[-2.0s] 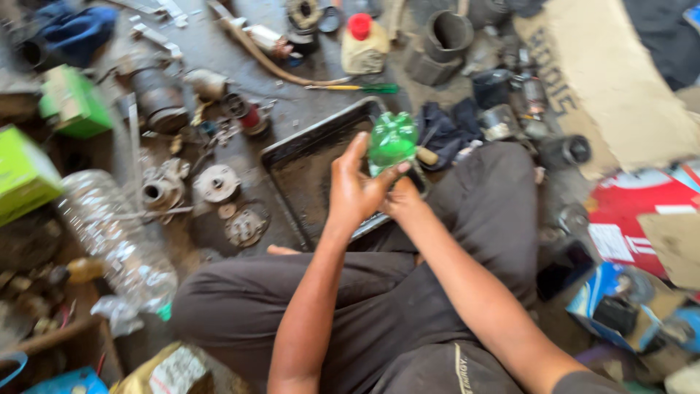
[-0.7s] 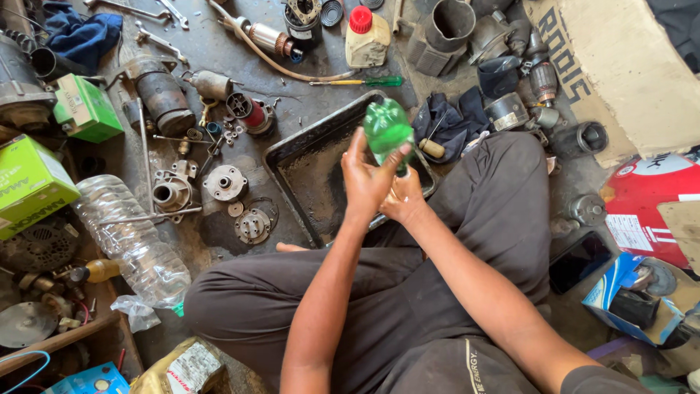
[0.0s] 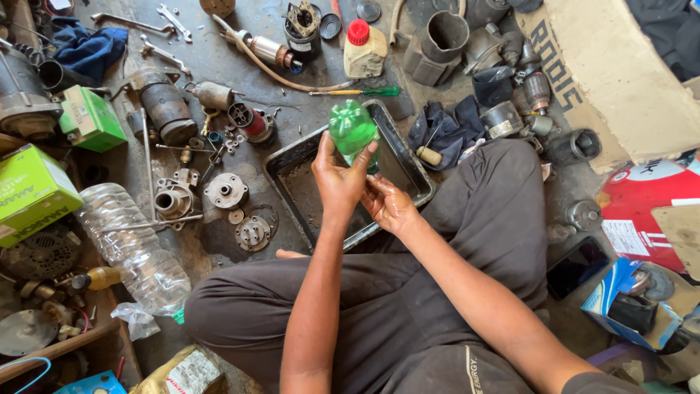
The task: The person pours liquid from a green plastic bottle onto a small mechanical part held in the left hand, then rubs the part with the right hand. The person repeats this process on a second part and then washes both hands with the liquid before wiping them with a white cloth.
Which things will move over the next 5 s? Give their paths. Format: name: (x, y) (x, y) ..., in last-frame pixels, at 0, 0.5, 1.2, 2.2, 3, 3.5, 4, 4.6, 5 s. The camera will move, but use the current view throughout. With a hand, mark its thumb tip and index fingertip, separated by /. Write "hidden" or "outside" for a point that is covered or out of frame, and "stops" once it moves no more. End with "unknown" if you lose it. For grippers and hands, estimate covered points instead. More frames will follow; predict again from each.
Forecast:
green plastic bottle: (353, 134) (374, 142) (402, 168) (380, 145) (412, 157) (422, 155) (426, 148) (437, 149) (442, 142)
left hand: (375, 146)/(357, 131) (391, 158)/(375, 140) (408, 191)/(389, 162) (390, 173)/(368, 152) (336, 149)/(387, 141) (387, 160)/(394, 178) (373, 157)/(379, 176) (382, 163)/(377, 181) (410, 187)/(401, 164)
right hand: (376, 178)/(372, 176) (388, 174)/(389, 183) (386, 166)/(367, 167) (393, 159)/(380, 161) (393, 171)/(399, 156) (401, 165)/(409, 155) (407, 163)/(414, 154) (413, 159)/(422, 152) (418, 151)/(424, 148)

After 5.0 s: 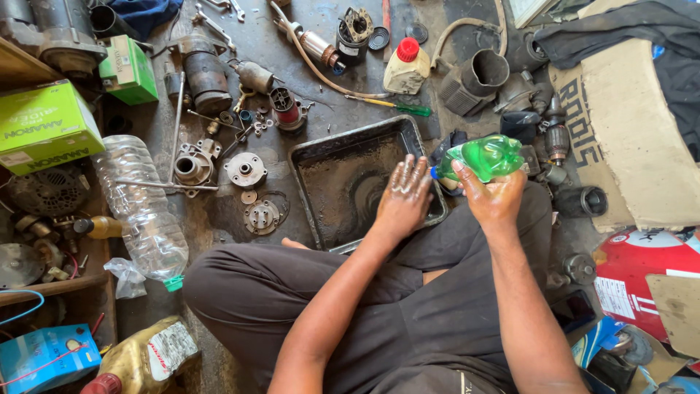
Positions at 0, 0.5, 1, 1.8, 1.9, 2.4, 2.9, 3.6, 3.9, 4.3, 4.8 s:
green plastic bottle: (481, 159) (449, 168) (472, 159) (486, 175) (492, 170) (471, 169) (463, 178) (474, 171) (475, 171) (465, 170) (374, 164)
left hand: (430, 198)/(427, 173) (432, 202)/(434, 188) (435, 205)/(435, 177) (419, 176)/(421, 182) (420, 172)/(416, 193) (393, 161)/(427, 174) (404, 167)/(407, 191) (378, 157)/(436, 170) (407, 165)/(439, 179) (424, 177)/(424, 193) (371, 167)/(389, 176)
right hand: (455, 163)/(462, 162) (430, 173)/(433, 167) (451, 163)/(459, 158) (465, 176)/(475, 169) (462, 176)/(472, 168) (447, 173)/(452, 170) (439, 181)/(443, 175) (451, 172)/(455, 169) (453, 171)/(459, 169) (451, 176)/(458, 176) (363, 179)/(373, 147)

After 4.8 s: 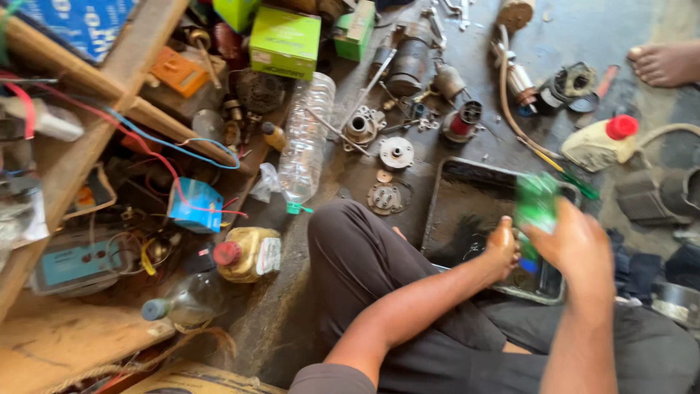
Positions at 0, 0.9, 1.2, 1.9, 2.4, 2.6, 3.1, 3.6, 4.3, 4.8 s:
green plastic bottle: (536, 213) hidden hidden hidden hidden hidden hidden hidden (236, 53) (236, 53)
white cloth: hidden hidden hidden outside outside outside outside outside (618, 347) (618, 389)
left hand: (505, 219)/(517, 237) (536, 202)/(552, 235) (527, 194)/(577, 215) (615, 305)/(636, 310) (649, 376)/(659, 387) outside outside (623, 373)/(649, 388) (604, 293)/(642, 307) (569, 285)/(603, 315)
right hand: (517, 219)/(545, 199) outside outside/(691, 389) outside outside outside outside outside outside outside

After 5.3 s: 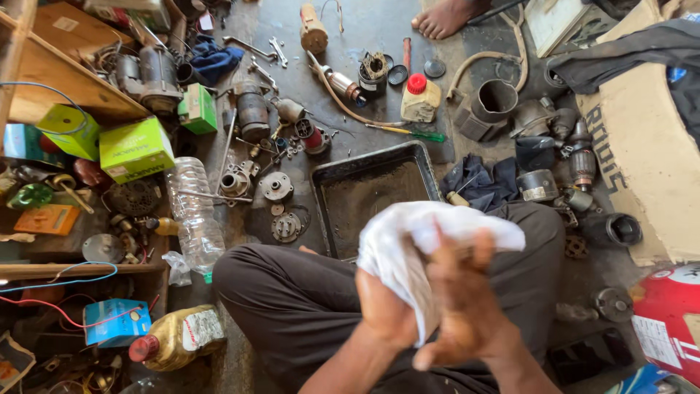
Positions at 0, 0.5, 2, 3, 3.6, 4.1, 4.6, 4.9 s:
white cloth: (421, 250) (352, 222) (490, 242) (440, 259) (428, 272) (414, 269) (547, 230) (475, 272)
left hand: (381, 219)/(416, 218) (327, 207)/(356, 199) (499, 318)/(509, 269) (506, 256)/(523, 215) (479, 274)/(497, 234) (480, 256)/(496, 219) (471, 278)/(498, 241) (466, 297)/(472, 263)
right hand: (566, 262)/(461, 186) (614, 298)/(506, 217) (467, 229)/(505, 187) (409, 299)/(430, 266) (431, 291)/(437, 263) (417, 298)/(414, 276) (533, 238)/(539, 235) (455, 292)/(466, 267)

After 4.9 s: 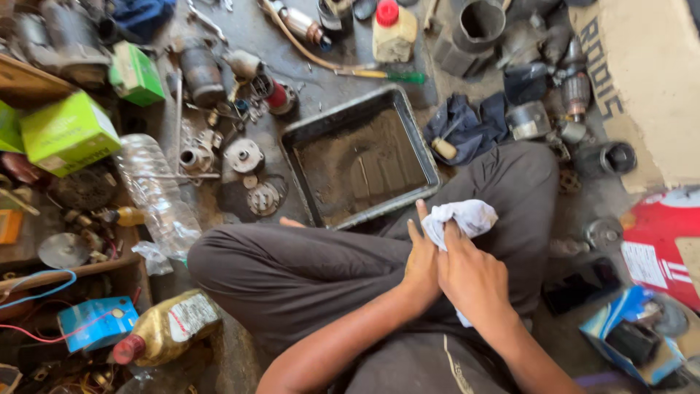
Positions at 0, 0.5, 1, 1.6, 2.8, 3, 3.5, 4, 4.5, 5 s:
white cloth: (459, 222) (461, 241) (517, 260) (446, 261) (509, 256) (465, 231) (442, 231) (454, 232) (510, 233) hidden
left hand: (452, 244)/(455, 208) (449, 247)/(469, 222) (442, 245)/(469, 219) (463, 252)/(467, 223) (447, 249)/(474, 222) (455, 253)/(470, 222) (483, 257)/(496, 225) (449, 222)/(459, 222) (476, 249)/(493, 232) (224, 238)/(182, 233)
right hand: (440, 247)/(449, 218) (445, 276)/(446, 244) (546, 255)/(527, 240) (448, 286)/(445, 263) (533, 250)/(514, 260) (446, 250)/(449, 251) (430, 261)/(441, 246) (442, 286)/(442, 273) (515, 246)/(516, 214) (499, 131)/(494, 112)

